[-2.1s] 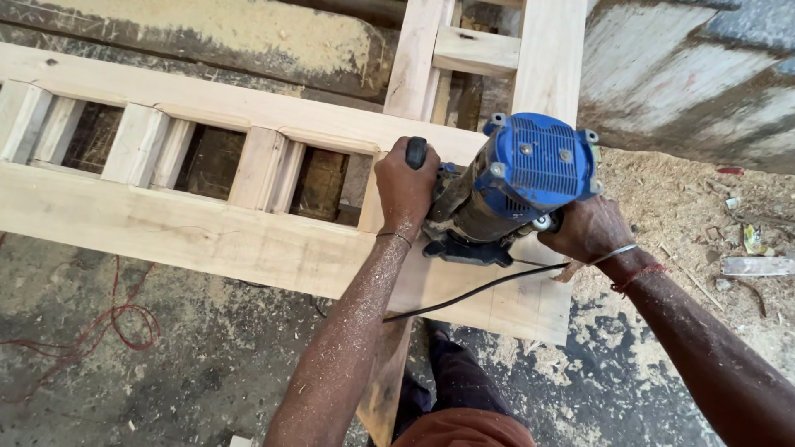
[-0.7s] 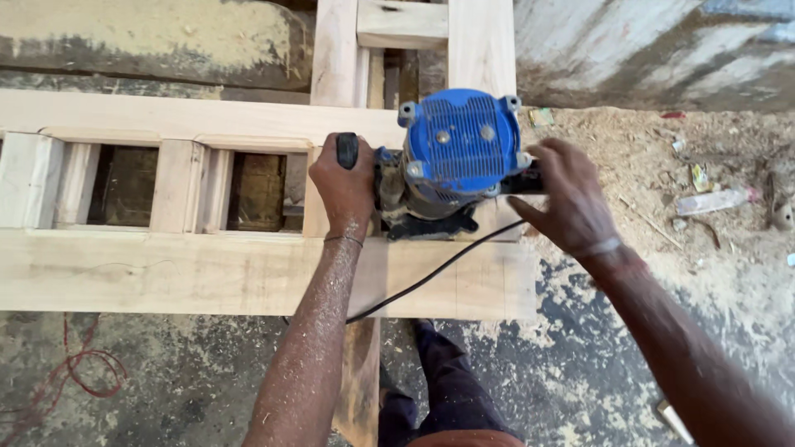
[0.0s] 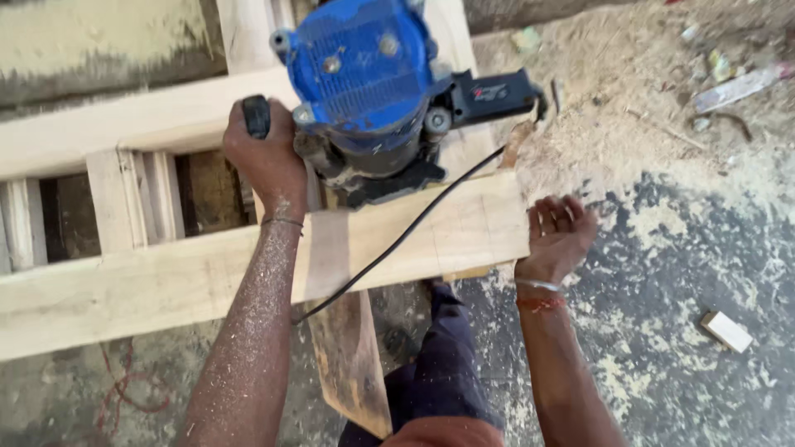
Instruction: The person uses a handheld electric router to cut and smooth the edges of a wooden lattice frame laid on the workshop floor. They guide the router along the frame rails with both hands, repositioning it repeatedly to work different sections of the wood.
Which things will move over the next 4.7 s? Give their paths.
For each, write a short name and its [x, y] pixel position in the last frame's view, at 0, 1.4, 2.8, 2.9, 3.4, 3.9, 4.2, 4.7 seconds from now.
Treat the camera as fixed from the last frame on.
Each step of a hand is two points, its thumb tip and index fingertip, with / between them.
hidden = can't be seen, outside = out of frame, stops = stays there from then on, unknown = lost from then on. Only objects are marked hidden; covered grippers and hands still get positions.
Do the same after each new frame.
blue and black electric router: [370, 112] [346, 120] [337, 124] [336, 119] [337, 117] [363, 104] [378, 106] [392, 109]
left hand: [272, 92]/[275, 115] [246, 124]/[248, 100] [249, 133]/[249, 113] [262, 124]/[262, 115] [261, 115]/[254, 109] [269, 104]/[274, 111] [276, 101]/[279, 116] [281, 106]/[282, 119]
right hand: [599, 213]/[569, 199] [583, 230]/[548, 219] [575, 235]/[539, 219] [581, 247]/[544, 230] [580, 251]/[543, 232] [584, 201]/[551, 202] [489, 137]/[506, 75] [454, 129]/[463, 123]

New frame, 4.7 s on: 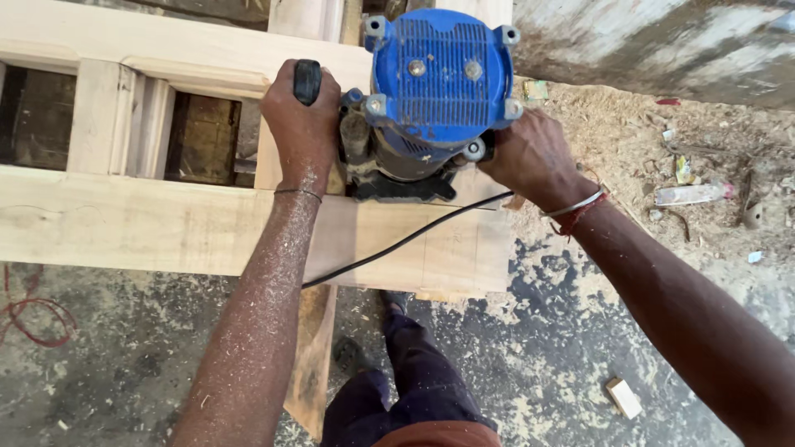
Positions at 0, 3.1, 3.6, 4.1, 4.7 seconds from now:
blue and black electric router: [429, 109] [460, 32] [460, 57] [458, 79] [470, 71]
right hand: [476, 147]/[486, 144] [502, 58]/[506, 45] [487, 84]/[499, 61] [481, 90]/[485, 60] [482, 106]/[478, 71]

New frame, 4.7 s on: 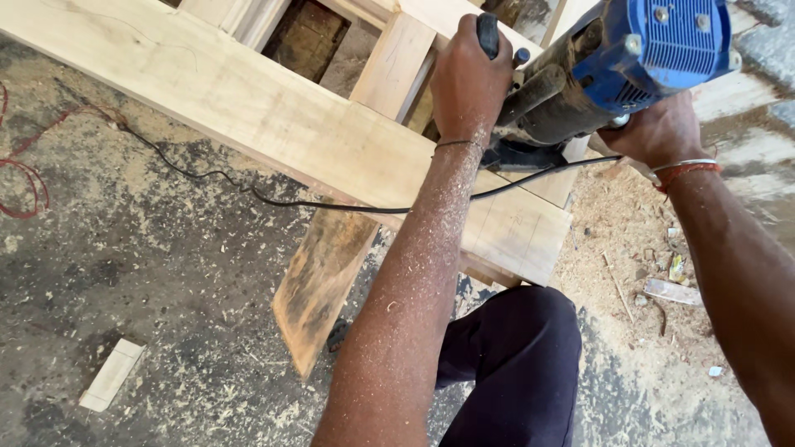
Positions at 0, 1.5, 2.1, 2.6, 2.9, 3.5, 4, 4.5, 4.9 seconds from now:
blue and black electric router: [602, 81] [586, 96] [578, 100] [570, 110] [559, 121] [564, 105] [568, 94] [558, 119] [560, 121]
left hand: [501, 32]/[480, 24] [511, 17]/[487, 9] [500, 30]/[470, 4] [494, 52]/[470, 30] [478, 60]/[458, 47] [489, 43]/[467, 38] [495, 21]/[471, 24] [481, 54]/[462, 35] [486, 59]/[464, 34]
right hand: [588, 122]/[600, 87] [590, 139]/[608, 118] [580, 147]/[600, 127] [562, 160]/[577, 134] [563, 164]/[572, 135] [569, 151]/[583, 129] [575, 139]/[586, 118] [571, 164]/[584, 145] [568, 170]/[590, 165]

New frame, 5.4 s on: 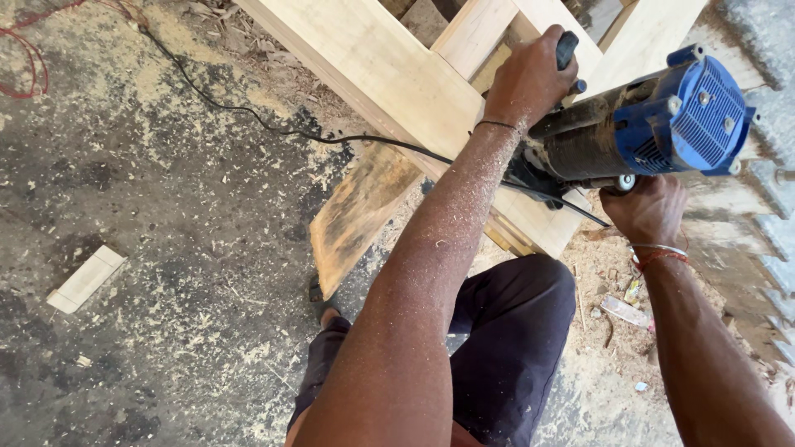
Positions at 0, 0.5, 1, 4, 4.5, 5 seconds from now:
left hand: [581, 53]/[565, 24] [578, 64]/[574, 33] [579, 72]/[573, 36] unknown
right hand: [607, 181]/[621, 171] [605, 186]/[619, 178] [600, 190]/[618, 187] [602, 190]/[612, 186] [603, 186]/[614, 184] [598, 185]/[612, 174]

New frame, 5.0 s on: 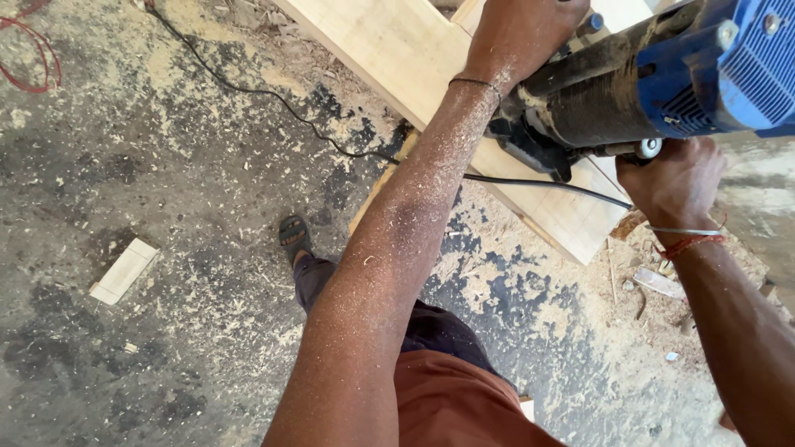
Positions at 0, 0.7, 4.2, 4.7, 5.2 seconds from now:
blue and black electric router: [640, 89] [641, 80] [624, 72] stops
right hand: [625, 147]/[643, 133] [629, 138]/[651, 130] [645, 136]/[660, 119] [650, 135]/[663, 119] [645, 135]/[662, 129]

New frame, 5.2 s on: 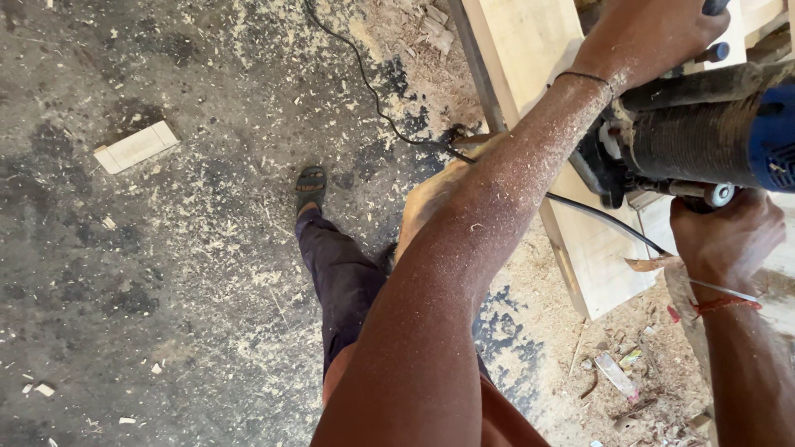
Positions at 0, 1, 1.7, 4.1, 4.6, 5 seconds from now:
blue and black electric router: [702, 134] [715, 145] [716, 131] [639, 49] [642, 51] [657, 48]
right hand: [694, 196]/[711, 195] [679, 184]/[719, 175] [675, 174]/[705, 155] [638, 151]/[684, 150] [650, 139]/[700, 136] [641, 137]/[704, 125]

